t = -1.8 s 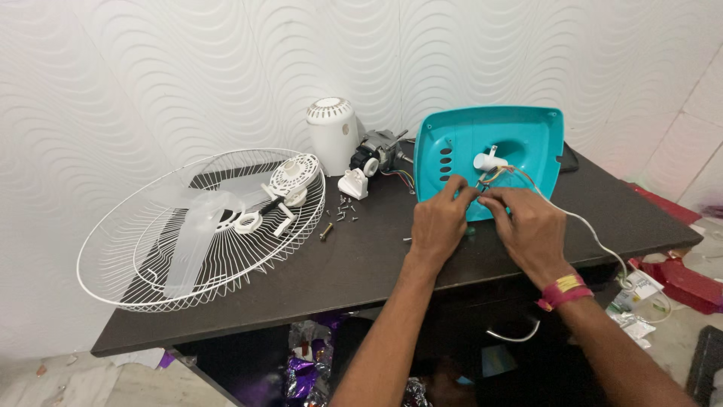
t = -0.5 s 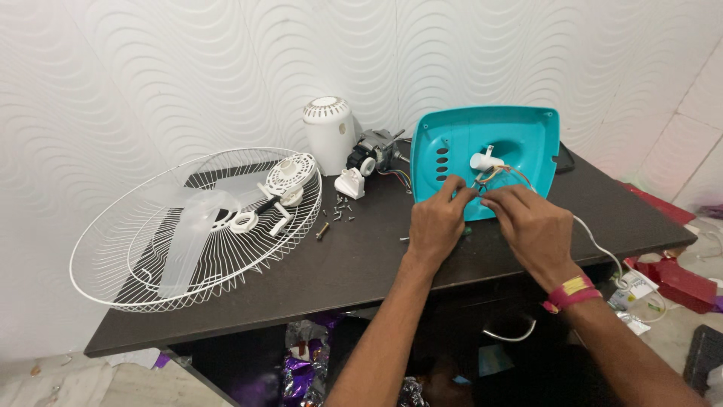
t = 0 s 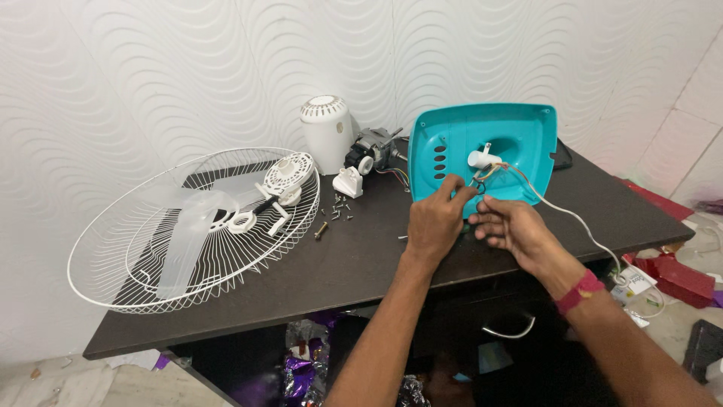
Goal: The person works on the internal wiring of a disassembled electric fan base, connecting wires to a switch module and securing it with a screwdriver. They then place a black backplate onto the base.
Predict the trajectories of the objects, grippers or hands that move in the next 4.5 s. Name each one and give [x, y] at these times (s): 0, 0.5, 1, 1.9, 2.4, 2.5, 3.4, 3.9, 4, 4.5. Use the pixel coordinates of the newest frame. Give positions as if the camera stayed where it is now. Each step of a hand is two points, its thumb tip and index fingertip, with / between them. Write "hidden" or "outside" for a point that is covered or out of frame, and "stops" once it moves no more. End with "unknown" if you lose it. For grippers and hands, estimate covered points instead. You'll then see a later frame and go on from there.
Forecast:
switch module with white buttons: hidden hidden hidden hidden hidden hidden [447, 215] [444, 209] [438, 203] [437, 197]
thin internal fan wires: [479, 185] [478, 188] [478, 188] [480, 188] [479, 187] [480, 187] [463, 191] stops
left hand: [462, 202]/[474, 190] [457, 201]/[472, 188] [458, 204]/[473, 189] [459, 205]/[475, 190] [462, 205]/[477, 193] [462, 203]/[476, 191] [442, 203]/[437, 193] [448, 223]/[436, 208] [442, 210]/[432, 208] [435, 185]/[430, 187]
right hand: [490, 197]/[480, 212] [487, 209]/[491, 195] [481, 203]/[489, 196] [487, 209]/[494, 196] [491, 199]/[485, 216] [491, 189]/[485, 218] [465, 188]/[466, 183] [463, 190]/[463, 183] [465, 190]/[466, 184] [466, 192]/[468, 185]

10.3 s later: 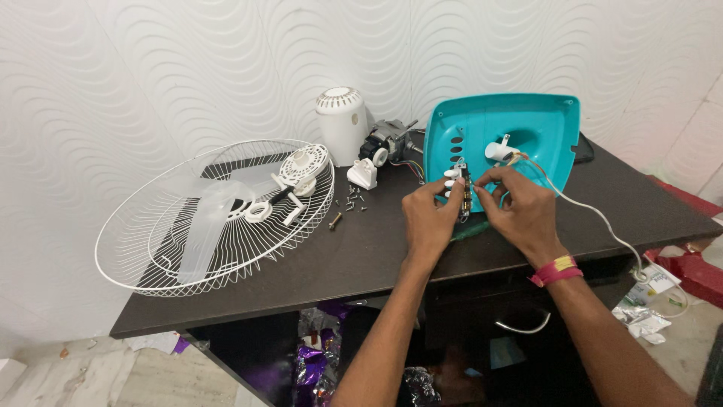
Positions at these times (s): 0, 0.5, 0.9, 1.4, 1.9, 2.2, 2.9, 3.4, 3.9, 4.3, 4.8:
left hand: [461, 181]/[455, 176] [467, 180]/[458, 175] [469, 182]/[460, 175] [464, 179]/[459, 177] [460, 178]/[456, 178] [458, 178]/[459, 179] [460, 181]/[459, 183] [458, 180]/[450, 190] stops
right hand: [478, 190]/[485, 182] [480, 192]/[478, 179] [474, 193]/[476, 183] [483, 186]/[487, 182] [481, 189]/[490, 177] [476, 191]/[482, 181] [477, 189]/[478, 181] [476, 190]/[476, 179] [477, 195]/[467, 178] [475, 197]/[472, 182] [478, 193]/[480, 182]

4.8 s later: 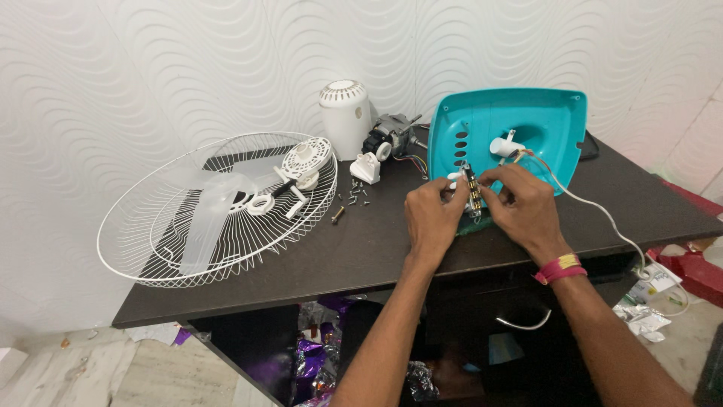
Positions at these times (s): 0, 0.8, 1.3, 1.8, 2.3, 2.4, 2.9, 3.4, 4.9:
right hand: [482, 189]/[484, 178] [484, 183]/[486, 177] [489, 191]/[487, 180] [479, 190]/[483, 180] [481, 186]/[483, 178] [480, 188]/[482, 181] [482, 186]/[482, 182] [484, 186]/[484, 184] [493, 179]/[490, 183]

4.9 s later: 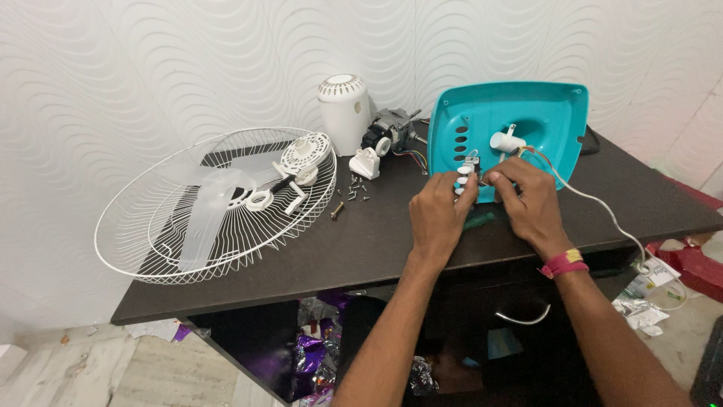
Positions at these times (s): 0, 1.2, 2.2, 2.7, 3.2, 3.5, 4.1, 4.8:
switch module with white buttons: [469, 180] [479, 178] [487, 181] stops
thin internal fan wires: [486, 180] [501, 160] hidden hidden hidden hidden hidden hidden
left hand: [475, 179]/[461, 185] [490, 183]/[469, 183] [499, 204]/[481, 168] [490, 200]/[476, 172] [497, 200]/[477, 176] [489, 199]/[475, 179] [495, 195]/[476, 175] [502, 209]/[480, 174]
right hand: [493, 174]/[489, 178] [491, 180]/[493, 179] [492, 173]/[494, 151] [487, 180]/[493, 155] [485, 184]/[491, 165] [481, 191]/[486, 169] [491, 178]/[487, 164] [488, 175]/[496, 160]

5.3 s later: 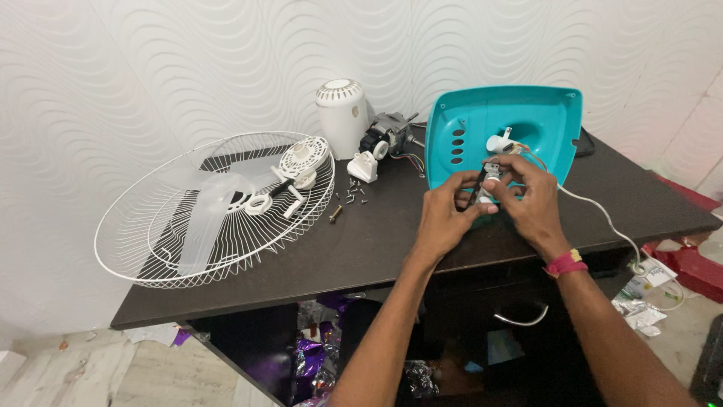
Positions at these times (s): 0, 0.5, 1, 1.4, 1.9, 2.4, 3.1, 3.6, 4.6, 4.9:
left hand: [497, 207]/[482, 176] [497, 206]/[470, 183] [497, 208]/[471, 177] [488, 205]/[467, 164] [491, 200]/[470, 175] [486, 205]/[466, 175] [485, 202]/[465, 168] [478, 204]/[470, 175] [469, 199]/[471, 173] [473, 201]/[472, 175]
right hand: [485, 182]/[489, 163] [490, 176]/[505, 150] [491, 178]/[521, 152] [489, 179]/[509, 149] [484, 185]/[504, 148] [482, 188]/[502, 150] [486, 196]/[515, 156] [484, 199]/[495, 165] [469, 200]/[493, 181] [474, 197]/[496, 178]

